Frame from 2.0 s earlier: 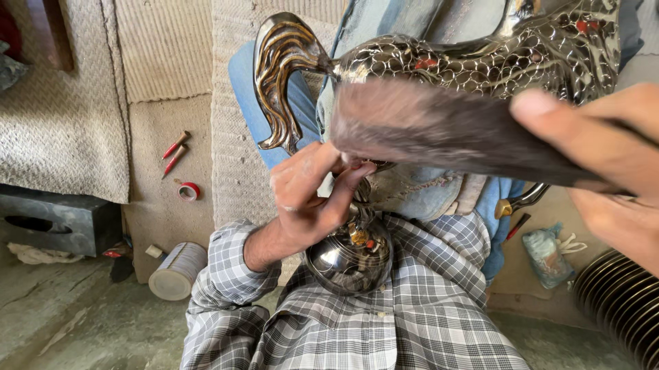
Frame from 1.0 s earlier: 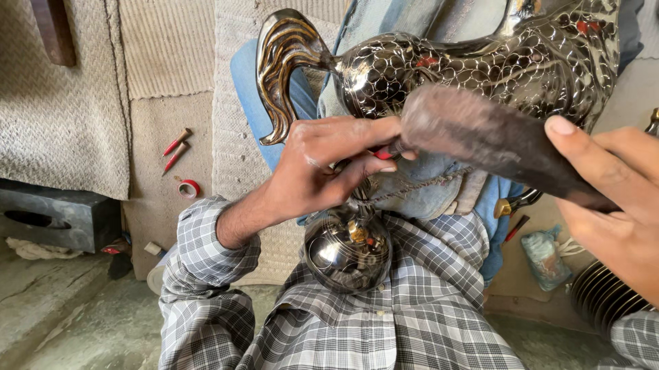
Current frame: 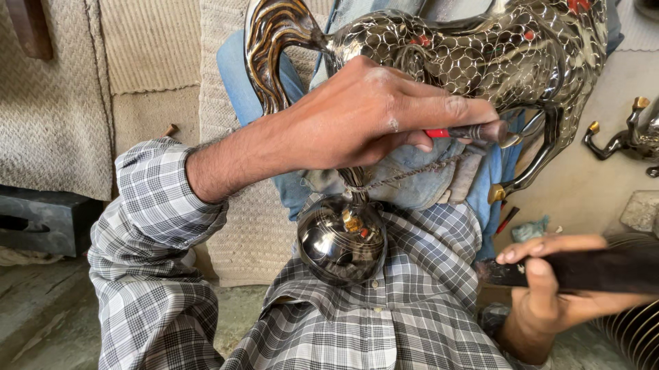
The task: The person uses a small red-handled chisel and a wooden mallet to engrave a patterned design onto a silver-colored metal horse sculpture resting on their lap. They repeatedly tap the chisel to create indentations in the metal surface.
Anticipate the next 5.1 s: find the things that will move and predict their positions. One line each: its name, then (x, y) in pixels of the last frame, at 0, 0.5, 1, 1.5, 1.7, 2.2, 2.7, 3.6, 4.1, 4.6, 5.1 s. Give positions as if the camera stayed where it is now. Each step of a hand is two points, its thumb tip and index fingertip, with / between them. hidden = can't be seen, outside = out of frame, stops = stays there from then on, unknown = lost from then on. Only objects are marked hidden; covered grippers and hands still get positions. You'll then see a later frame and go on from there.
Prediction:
small red-handled chisel: (453, 133) (453, 153) (449, 172) (458, 135) (462, 139) (463, 129) (452, 119) (356, 118) (349, 111) (435, 121) (438, 158)
dark wooden mallet: (587, 270) (596, 220) (525, 215) (578, 210) (601, 223) (591, 159) (632, 179) (483, 97) (488, 92) (610, 218) (555, 216)
left hand: (392, 131)/(495, 101) (410, 137)/(494, 129) (410, 163)/(488, 163) (423, 122)/(487, 99) (423, 126)/(483, 111) (413, 130)/(483, 99) (403, 129)/(475, 87) (372, 118)/(341, 72) (365, 112)/(339, 75) (387, 124)/(462, 92) (397, 131)/(475, 146)
right hand: (534, 259)/(655, 264) (511, 226)/(613, 226) (506, 232)/(562, 238) (497, 223)/(595, 223) (522, 226)/(633, 229) (545, 205)/(604, 163) (566, 194)/(584, 192) (543, 141)/(530, 98) (561, 152)/(541, 102) (546, 220)/(582, 214) (499, 219)/(582, 219)

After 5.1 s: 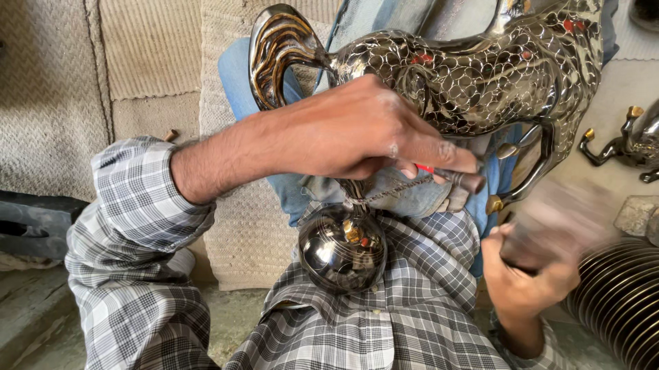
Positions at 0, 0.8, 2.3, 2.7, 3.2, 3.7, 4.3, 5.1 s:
small red-handled chisel: (441, 174) (449, 172) (446, 192) (452, 170) (424, 144) (440, 156) (450, 189) (427, 221)
dark wooden mallet: (551, 228) (535, 233) (522, 233) (538, 212) (529, 175) (608, 245) (532, 223) (547, 319)
left hand: (400, 145)/(478, 164) (412, 172)/(460, 157) (418, 197)/(487, 195) (407, 139)/(477, 152) (398, 148)/(450, 115) (384, 150)/(467, 132) (407, 188)/(476, 172) (406, 217)/(448, 248)
right hand: (495, 229)/(578, 234) (501, 233)/(564, 250) (499, 243)/(578, 264) (517, 229)/(566, 224) (544, 209)/(589, 184) (554, 226)/(642, 216) (516, 228)/(590, 231) (505, 248)/(543, 245)

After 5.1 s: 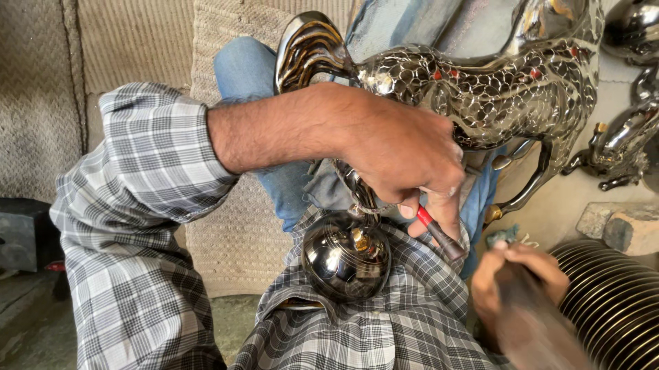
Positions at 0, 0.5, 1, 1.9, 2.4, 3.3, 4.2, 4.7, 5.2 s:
small red-handled chisel: (432, 226) (459, 178) (448, 202) (450, 170) (451, 185) (433, 215) (435, 178) (435, 194) (438, 182)
dark wooden mallet: (535, 319) (524, 256) (525, 254) (594, 224) (519, 206) (563, 309) (520, 246) (569, 278) (573, 210)
left hand: (412, 223)/(454, 252) (433, 175)/(510, 170) (415, 197)/(495, 197) (392, 176)/(471, 148) (399, 170)/(479, 168) (403, 202)/(464, 211) (401, 173)/(469, 163) (395, 185)/(476, 183) (383, 178)/(474, 165)
right hand: (495, 253)/(531, 250) (497, 236)/(543, 256) (519, 246)/(567, 253) (541, 233)/(616, 225) (494, 228)/(569, 198) (497, 249)/(527, 250) (495, 240)/(559, 257) (511, 246)/(620, 264) (505, 236)/(583, 201)

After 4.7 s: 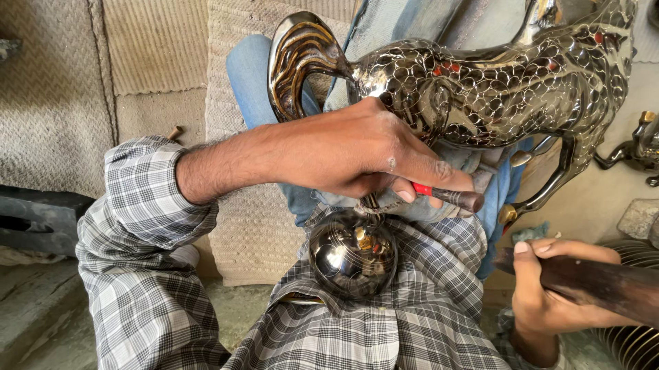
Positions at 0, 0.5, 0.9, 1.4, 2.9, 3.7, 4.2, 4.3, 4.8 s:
small red-handled chisel: (437, 193) (440, 180) (433, 162) (435, 173) (425, 222) (403, 138) (378, 138) (369, 141) (369, 141)
dark wooden mallet: (595, 284) (600, 210) (565, 186) (594, 230) (482, 255) (615, 161) (495, 101) (568, 59) (514, 62)
left hand: (397, 183)/(480, 182) (384, 176)/(477, 163) (414, 175)/(458, 133) (388, 175)/(458, 154) (400, 217)/(456, 222) (392, 162)/(421, 104) (381, 153)/(386, 98) (378, 152)/(378, 105) (376, 154)/(374, 115)
right hand: (531, 247)/(656, 271) (523, 237)/(612, 200) (524, 216)/(598, 186) (520, 223)/(600, 204) (474, 249)/(519, 240) (544, 197)/(559, 191) (540, 161)/(538, 71) (538, 150)/(541, 56) (543, 139)/(554, 25)

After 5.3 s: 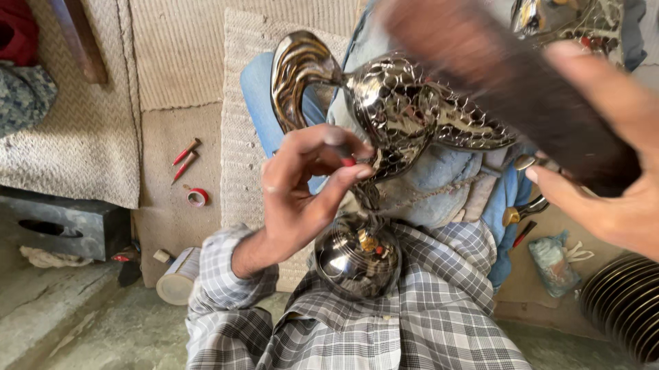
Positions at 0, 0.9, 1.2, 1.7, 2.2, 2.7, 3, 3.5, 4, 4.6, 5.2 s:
small red-handled chisel: (345, 156) (419, 183) (405, 165) (352, 169) (363, 169) (373, 169) (379, 169) (393, 171) (415, 166) (426, 186) (424, 190)
dark wooden mallet: (515, 92) (535, 191) (567, 149) (567, 90) (441, 139) (426, 163) (484, 127) (496, 158) (551, 157) (556, 210) (589, 228)
left hand: (359, 164)/(346, 136) (376, 177)/(445, 164) (392, 174)/(417, 144) (364, 171)/(355, 143) (354, 171)/(335, 159) (337, 181)/(323, 169) (383, 175)/(383, 146) (389, 171)/(411, 149) (401, 176)/(427, 148) (377, 179)/(443, 167) (383, 180)/(443, 174)
right hand: (539, 166)/(546, 74) (530, 224)/(583, 196) (550, 201)/(583, 167) (558, 172)/(546, 138) (516, 186)/(484, 149) (531, 165)/(461, 145) (552, 175)/(544, 126) (537, 207)/(552, 181) (526, 215)/(562, 150) (524, 233)/(590, 206) (525, 230)/(604, 219)

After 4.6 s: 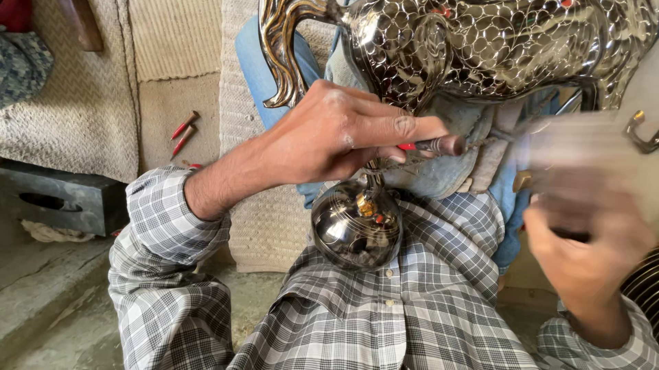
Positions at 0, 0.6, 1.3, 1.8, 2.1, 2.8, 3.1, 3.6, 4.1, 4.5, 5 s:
small red-handled chisel: (421, 146) (419, 149) (416, 174) (408, 135) (387, 137) hidden hidden hidden (366, 156) (273, 135) (165, 110)
dark wooden mallet: (569, 177) (607, 195) (610, 247) (554, 209) (537, 163) (475, 173) (450, 160) (493, 111) (561, 116) (491, 168) (634, 207)
left hand: (368, 142)/(439, 120) (374, 142)/(439, 126) (392, 167)/(438, 162) (391, 139)/(426, 126) (383, 149)/(400, 117) (352, 159)/(344, 142) (340, 149)/(327, 137) (355, 145)/(347, 123) (351, 152)/(364, 138) (357, 165)/(380, 138) (185, 107)/(151, 94)
right hand: (533, 204)/(609, 169) (534, 202)/(625, 183) (538, 210)/(600, 211) (528, 197)/(588, 206) (563, 184)/(598, 176) (552, 188)/(537, 146) (544, 198)/(479, 157) (587, 163)/(555, 110) (579, 180)/(563, 122) (568, 207)/(547, 165) (576, 214)/(607, 197)

